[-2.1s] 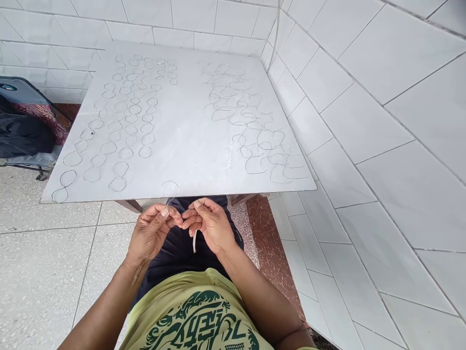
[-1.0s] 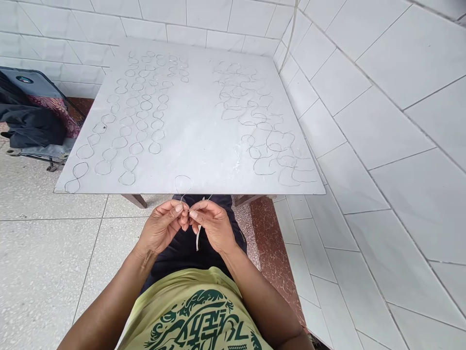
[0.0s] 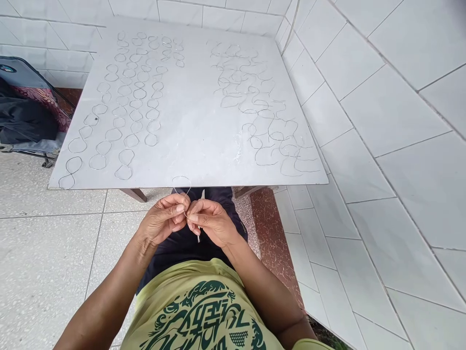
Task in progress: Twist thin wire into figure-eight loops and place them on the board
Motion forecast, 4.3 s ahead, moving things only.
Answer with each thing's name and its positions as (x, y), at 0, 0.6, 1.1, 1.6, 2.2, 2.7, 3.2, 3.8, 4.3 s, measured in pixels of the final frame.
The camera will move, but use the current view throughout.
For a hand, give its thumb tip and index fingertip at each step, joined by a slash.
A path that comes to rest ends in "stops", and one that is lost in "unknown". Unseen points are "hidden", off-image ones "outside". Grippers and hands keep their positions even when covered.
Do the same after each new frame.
thin wire loop: (185, 201) (190, 199) (190, 198) (192, 197) (192, 196) (199, 191) (202, 188) (224, 106) (229, 103)
left hand: (184, 209)/(187, 205) (170, 193)/(176, 198) (173, 193)/(175, 203) (170, 186)/(181, 189) (190, 179)/(194, 184) (195, 170)/(199, 178) (199, 168)/(200, 170) (216, 102)/(217, 104) (222, 99)/(223, 98)
right hand: (193, 218)/(193, 219) (195, 212)/(199, 216) (201, 211)/(207, 215) (204, 205)/(208, 211) (202, 208)/(201, 214) (209, 204)/(206, 209) (216, 198)/(210, 202) (206, 222)/(205, 231) (202, 221)/(202, 230)

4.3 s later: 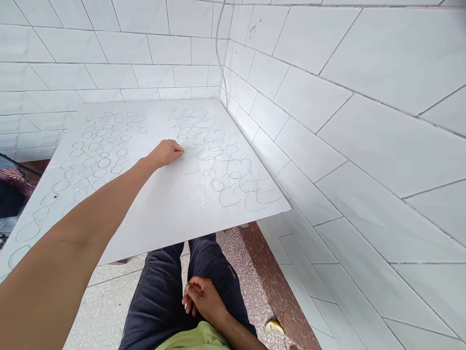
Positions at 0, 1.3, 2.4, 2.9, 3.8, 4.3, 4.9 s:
thin wire loop: (190, 158) (192, 168) stops
thin wire loop: (141, 127) hidden (160, 236) (159, 246) (163, 257) (161, 256) (163, 264)
left hand: (183, 156)/(185, 155) (151, 143)/(148, 139) (150, 263)/(165, 252) (149, 265)/(161, 255) (160, 267)/(165, 264) (159, 271)/(165, 268) (157, 281)/(163, 273)
right hand: (182, 284)/(185, 294) (178, 286)/(183, 296) (187, 266)/(186, 275) (177, 253)/(173, 240) (172, 258)/(170, 262) (177, 252)/(182, 266) (175, 252)/(176, 268)

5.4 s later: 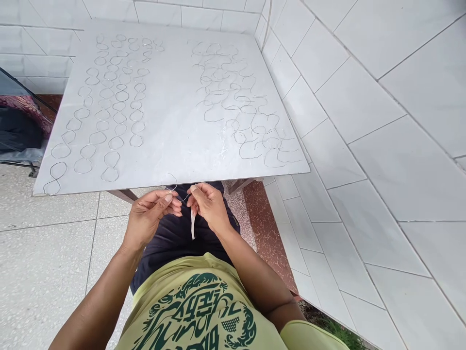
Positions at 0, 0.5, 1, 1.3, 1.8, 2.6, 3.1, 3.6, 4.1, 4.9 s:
thin wire loop: (177, 191) (178, 195) (176, 195) (174, 195) (181, 197) (184, 204) (179, 205) (182, 211) (184, 208) (189, 201)
left hand: (173, 198)/(178, 196) (171, 194)/(176, 193) (172, 195)/(174, 199) (173, 199)/(176, 202) (171, 194)/(175, 189) (180, 208)/(184, 210) (172, 198)/(175, 202) (180, 218)/(183, 198) (184, 215)/(189, 196) (175, 191)/(181, 191)
right hand: (191, 187)/(189, 195) (193, 187)/(190, 196) (196, 189)/(192, 197) (196, 188)/(193, 196) (193, 194)/(190, 202) (192, 198)/(192, 209) (183, 214)/(182, 223) (182, 218)/(181, 227) (187, 218)/(187, 227) (193, 210)/(193, 218)

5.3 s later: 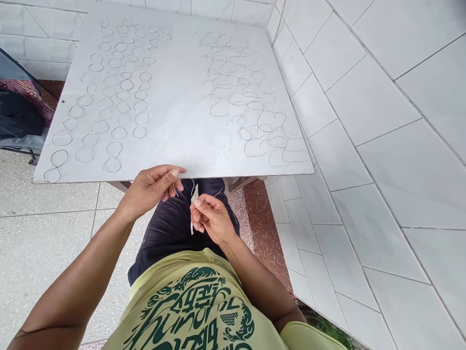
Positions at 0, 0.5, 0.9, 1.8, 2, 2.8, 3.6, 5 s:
thin wire loop: (193, 191) (187, 195) (184, 193) (189, 181) (186, 189) (183, 198) (181, 197) (186, 180)
left hand: (179, 173)/(186, 174) (188, 177)/(190, 183) (185, 173)/(187, 181) (185, 176)/(190, 175) (186, 182)/(189, 172) (185, 185)/(194, 187) (179, 177)/(187, 185) (182, 178)/(185, 184)
right hand: (197, 201)/(194, 209) (188, 205)/(186, 214) (192, 202)/(185, 209) (201, 186)/(190, 195) (198, 188)/(188, 198) (191, 197)/(189, 203) (195, 194)/(195, 200) (203, 177)/(195, 187)

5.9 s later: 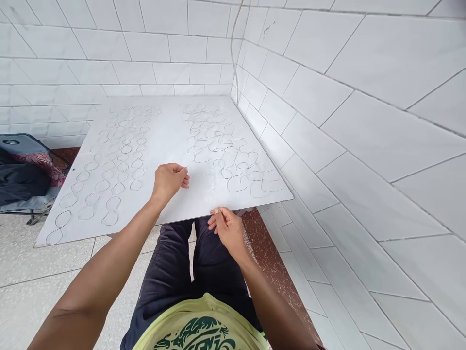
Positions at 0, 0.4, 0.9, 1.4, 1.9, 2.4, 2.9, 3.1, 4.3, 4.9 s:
thin wire loop: (198, 177) (208, 177) (208, 172) stops
thin wire loop: (155, 112) (155, 112) (155, 112) (160, 119) (163, 125) (182, 168) (183, 199) (181, 206) (179, 220) (175, 224)
left hand: (190, 171)/(188, 176) (204, 171)/(202, 170) (199, 174)/(196, 179) (162, 125)/(161, 124) (173, 126)/(166, 123) (192, 200)/(187, 187) (179, 231)/(189, 217) (175, 229)/(187, 221) (184, 233)/(185, 235) (175, 235)/(178, 236)
right hand: (216, 209)/(210, 214) (216, 209)/(210, 214) (217, 218)/(212, 221) (204, 206)/(197, 199) (200, 207)/(195, 202) (202, 205)/(194, 201) (196, 206)/(187, 196) (196, 211)/(186, 203) (189, 216)/(189, 224) (190, 212)/(188, 221)

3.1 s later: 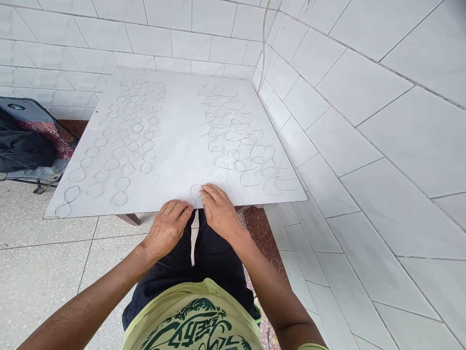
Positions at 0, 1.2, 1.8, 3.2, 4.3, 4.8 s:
thin wire loop: (196, 195) (197, 212) (192, 215) (186, 219) (191, 232) (190, 231)
left hand: (184, 217)/(195, 210) (195, 222)/(196, 224) (185, 224)/(188, 224) (186, 225)/(188, 227) (180, 215)/(181, 220) (175, 219)/(175, 225)
right hand: (206, 201)/(196, 192) (200, 205)/(198, 214) (201, 201)/(198, 211) (195, 223)/(188, 221) (207, 219)/(196, 234) (207, 216)/(199, 230)

